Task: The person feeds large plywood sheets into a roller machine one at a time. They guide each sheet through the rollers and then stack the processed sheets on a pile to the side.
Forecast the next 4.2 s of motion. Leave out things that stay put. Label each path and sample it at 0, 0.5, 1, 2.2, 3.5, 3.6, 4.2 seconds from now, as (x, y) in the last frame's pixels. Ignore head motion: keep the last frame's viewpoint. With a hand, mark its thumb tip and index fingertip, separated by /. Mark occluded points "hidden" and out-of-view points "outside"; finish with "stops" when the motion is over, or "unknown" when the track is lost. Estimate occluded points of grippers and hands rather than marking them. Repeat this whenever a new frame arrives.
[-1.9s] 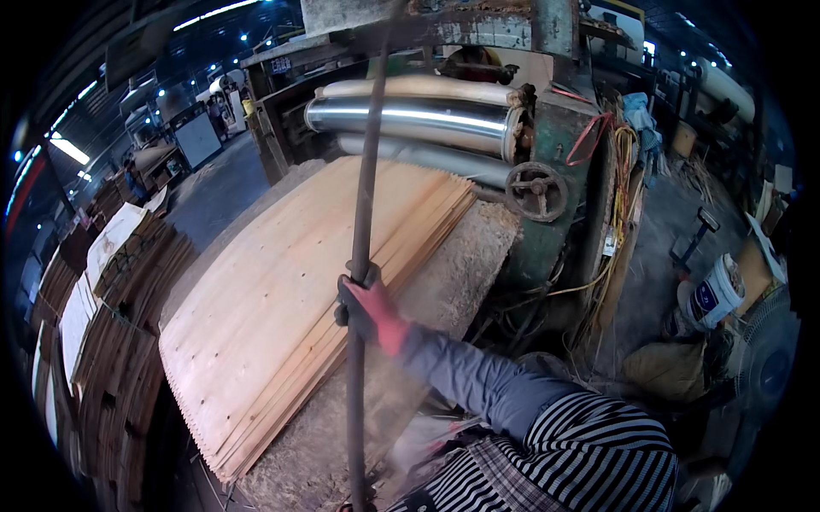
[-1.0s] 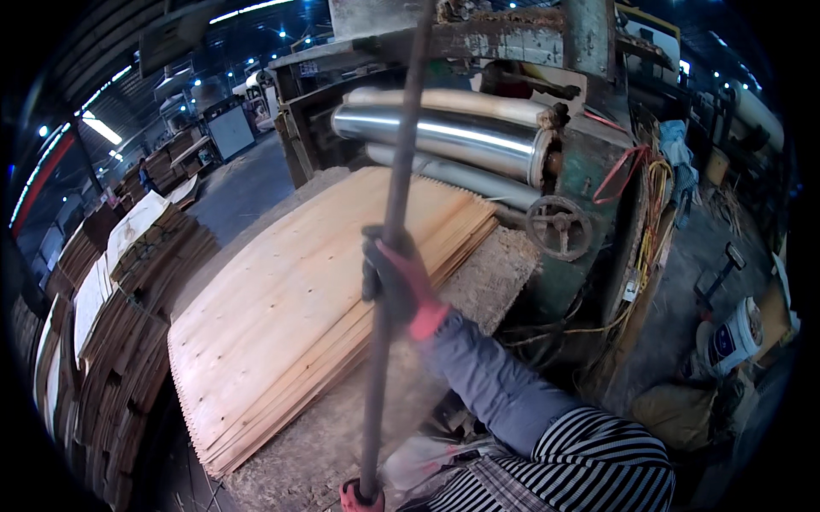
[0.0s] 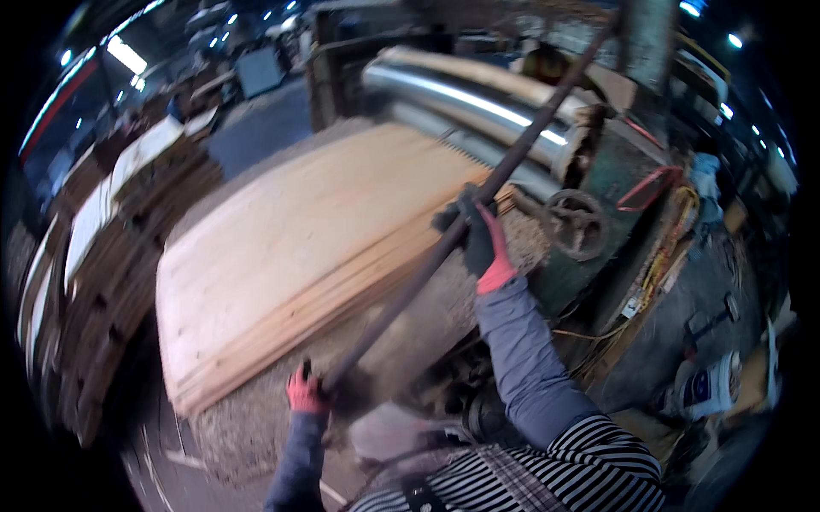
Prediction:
long dark metal rod: (477, 207) (408, 293) stops
pale veneer sheet with small knots: (314, 237) (314, 237) (314, 237) (314, 237) (343, 262) (343, 256) (427, 214)
left hand: (337, 395)/(320, 379) (221, 454)/(194, 438) (203, 488)/(186, 480) (146, 323)/(147, 313) (185, 234)/(190, 232) (187, 238)/(193, 235) (178, 249)/(186, 247)
right hand: (469, 199)/(464, 189) (315, 402)/(324, 367) (180, 387)/(169, 360) (222, 377)/(235, 364) (177, 293)/(179, 284) (181, 290)/(184, 282) (263, 249)/(270, 238)

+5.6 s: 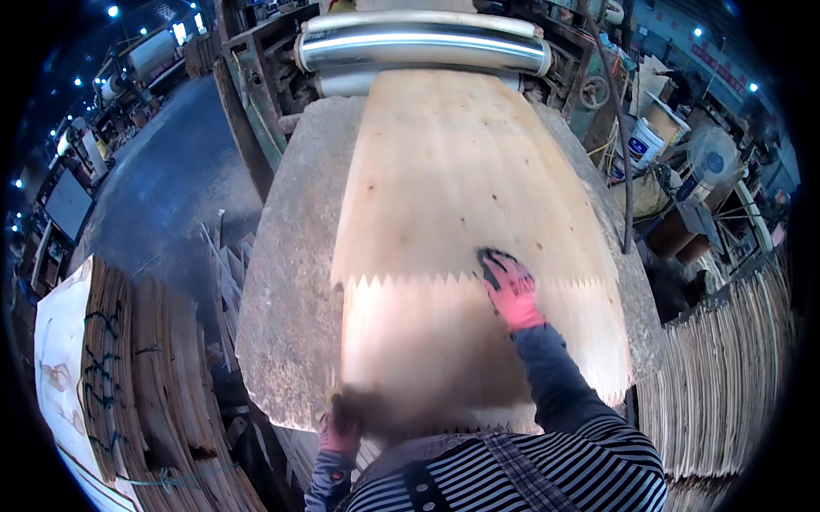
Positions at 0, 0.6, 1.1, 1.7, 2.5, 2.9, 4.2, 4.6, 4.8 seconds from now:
pale serrated veneer sheet: (461, 346) (461, 346) (449, 306) (447, 308) (460, 182) (438, 119) hidden hidden hidden
veneer sheet with long dark mark: hidden hidden hidden hidden (463, 369) (463, 369) (449, 181) (470, 132) (470, 132)
left hand: (357, 419)/(337, 397) (365, 395)/(343, 372) (389, 379)/(382, 352) (356, 351)/(334, 314) (327, 356)/(319, 341) (347, 393)/(338, 375) (371, 422)/(351, 397) (370, 414)/(354, 385) (367, 408)/(355, 386)
right hand: (486, 285)/(488, 260) (503, 371)/(512, 341) (491, 441)/(507, 410) (490, 438)/(507, 406) (490, 316)/(494, 290) (455, 299)/(462, 267) (506, 287)/(510, 261) (466, 274)/(471, 249) (488, 354)/(499, 322)

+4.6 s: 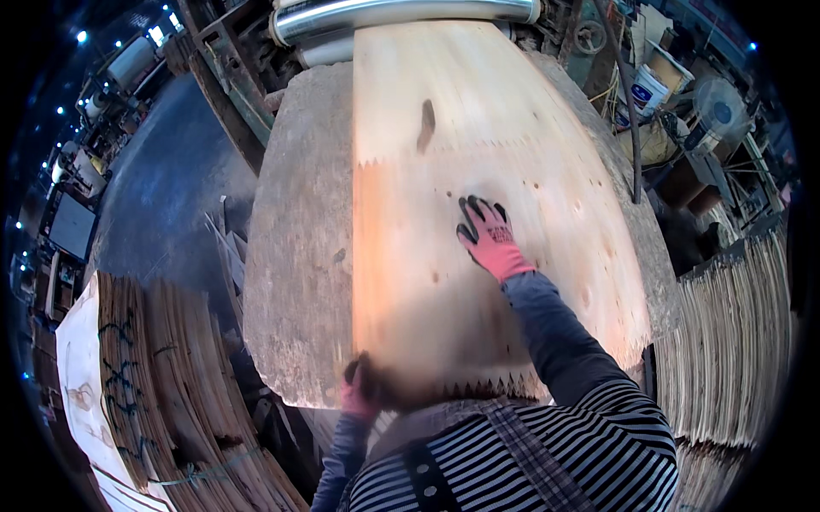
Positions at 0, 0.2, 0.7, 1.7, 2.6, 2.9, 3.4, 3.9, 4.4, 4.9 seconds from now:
orange-edged veneer sheet: (480, 250) (480, 250) (488, 246) (461, 91) hidden hidden hidden hidden hidden hidden
tan serrated veneer sheet: hidden hidden hidden (481, 266) (438, 289) (442, 152) (429, 80) (429, 80) hidden hidden
pale knotted veneer sheet: hidden hidden hidden hidden hidden (468, 343) (468, 343) (457, 259) (426, 218) (467, 84)
left hand: (381, 386)/(362, 357) (377, 380)/(363, 358) (369, 406)/(376, 383) (389, 384)/(356, 358) (362, 408)/(383, 380) (376, 383)/(352, 359) (378, 377)/(364, 361) (401, 381)/(402, 364) (380, 391)/(367, 370) (370, 376)/(355, 359)
right hand: (467, 232)/(471, 204) (496, 317)/(506, 282) (515, 412)/(533, 384) (477, 211)/(482, 181) (556, 410)/(566, 390) (502, 283)/(503, 258) (459, 236)/(464, 199) (509, 409)/(523, 374) (504, 365)/(509, 340) (458, 218)/(461, 192)

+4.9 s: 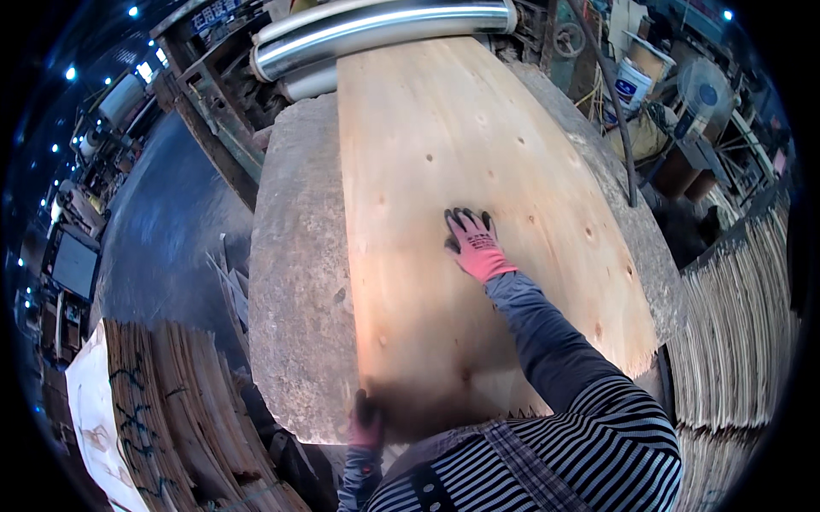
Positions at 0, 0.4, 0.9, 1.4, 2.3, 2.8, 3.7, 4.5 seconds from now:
pale knotted veneer sheet: (442, 122) (385, 143) (385, 143) hidden hidden hidden hidden hidden
veneer sheet with reddish knots: (480, 314) (480, 314) (445, 315) (453, 164) hidden hidden hidden hidden
pinkish serrated veneer sheet: hidden hidden hidden (487, 368) (487, 368) (453, 307) (485, 282) (424, 231)
left hand: (380, 409)/(364, 393) (379, 398)/(369, 381) (342, 412)/(361, 394) (370, 401)/(351, 382) (396, 392)/(370, 372) (368, 393)/(360, 376) (397, 398)/(362, 363) (361, 406)/(357, 388)
right hand: (452, 248)/(452, 221) (501, 396)/(509, 359) (519, 446)/(525, 425) (481, 308)/(481, 267) (517, 413)/(529, 379) (519, 405)/(533, 373) (515, 416)/(532, 377) (537, 370)/(541, 346)

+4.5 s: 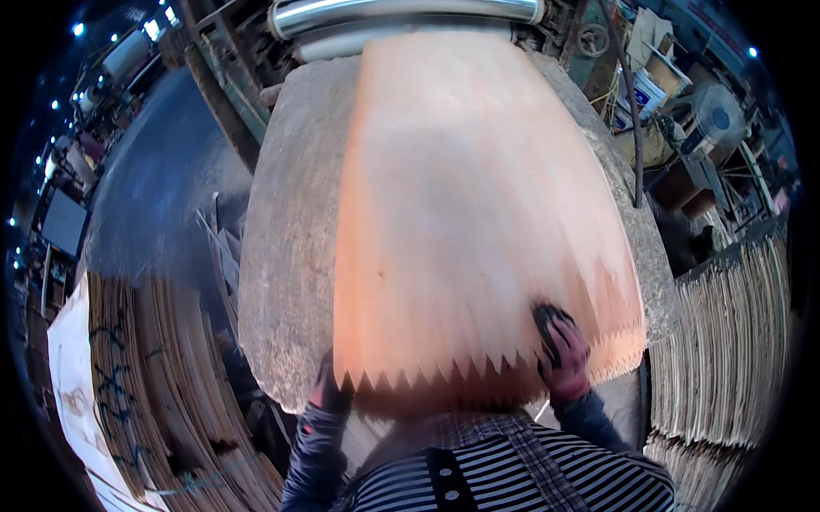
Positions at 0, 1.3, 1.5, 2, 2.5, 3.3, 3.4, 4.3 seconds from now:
pinkish serrated veneer sheet: (468, 186) (394, 95) hidden hidden hidden hidden hidden hidden
orange serrated veneer sheet: (448, 397) (440, 324) (441, 243) (445, 119) (437, 66) hidden hidden hidden
speckled pinkish veneer sheet: hidden hidden hidden (480, 303) (480, 303) (469, 220) (470, 180) (398, 83)
streaked pale veneer sheet: hidden hidden hidden hidden hidden (448, 399) (448, 399) (459, 255)
left hand: (354, 376)/(351, 356) (405, 431)/(416, 405) (375, 392)/(366, 369) (399, 393)/(371, 365) (390, 369)/(388, 354) (350, 380)/(338, 358) (375, 384)/(350, 362) (373, 383)/(365, 357)
right hand: (541, 353)/(547, 328) (579, 424)/(594, 394) (537, 395)/(544, 372) (475, 213)/(477, 192) (498, 374)/(510, 329) (501, 370)/(503, 344) (495, 324)/(495, 298) (506, 388)/(516, 348)

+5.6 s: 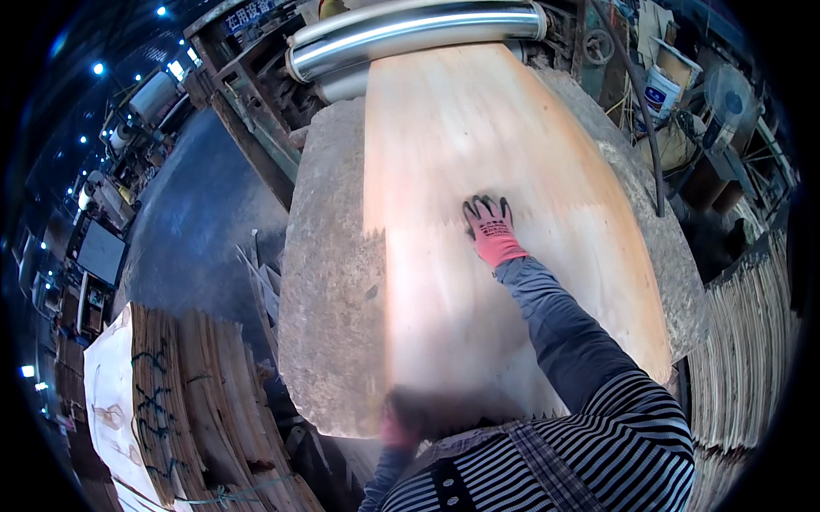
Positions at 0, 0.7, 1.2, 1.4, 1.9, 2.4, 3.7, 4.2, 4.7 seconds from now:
whitish serrated veneer sheet: (487, 314) (487, 314) (487, 314) (473, 323) (421, 385) (472, 169) hidden hidden hidden
wavy tan veneer sheet: hidden hidden hidden hidden hidden (495, 347) (519, 296) (470, 138) (467, 87)
left hand: (423, 417)/(391, 393) (402, 395)/(394, 379) (408, 391)/(396, 373) (399, 390)/(386, 373) (323, 428)/(327, 394) (424, 419)/(396, 394) (322, 402)/(360, 383) (413, 409)/(383, 394) (392, 409)/(383, 395)
right hand: (471, 227)/(469, 206) (539, 411)/(548, 379) (525, 413)/(541, 380) (519, 417)/(536, 380) (562, 440)/(577, 415) (501, 283)/(497, 260) (533, 442)/(542, 417) (464, 257)/(465, 232) (508, 385)/(516, 350)

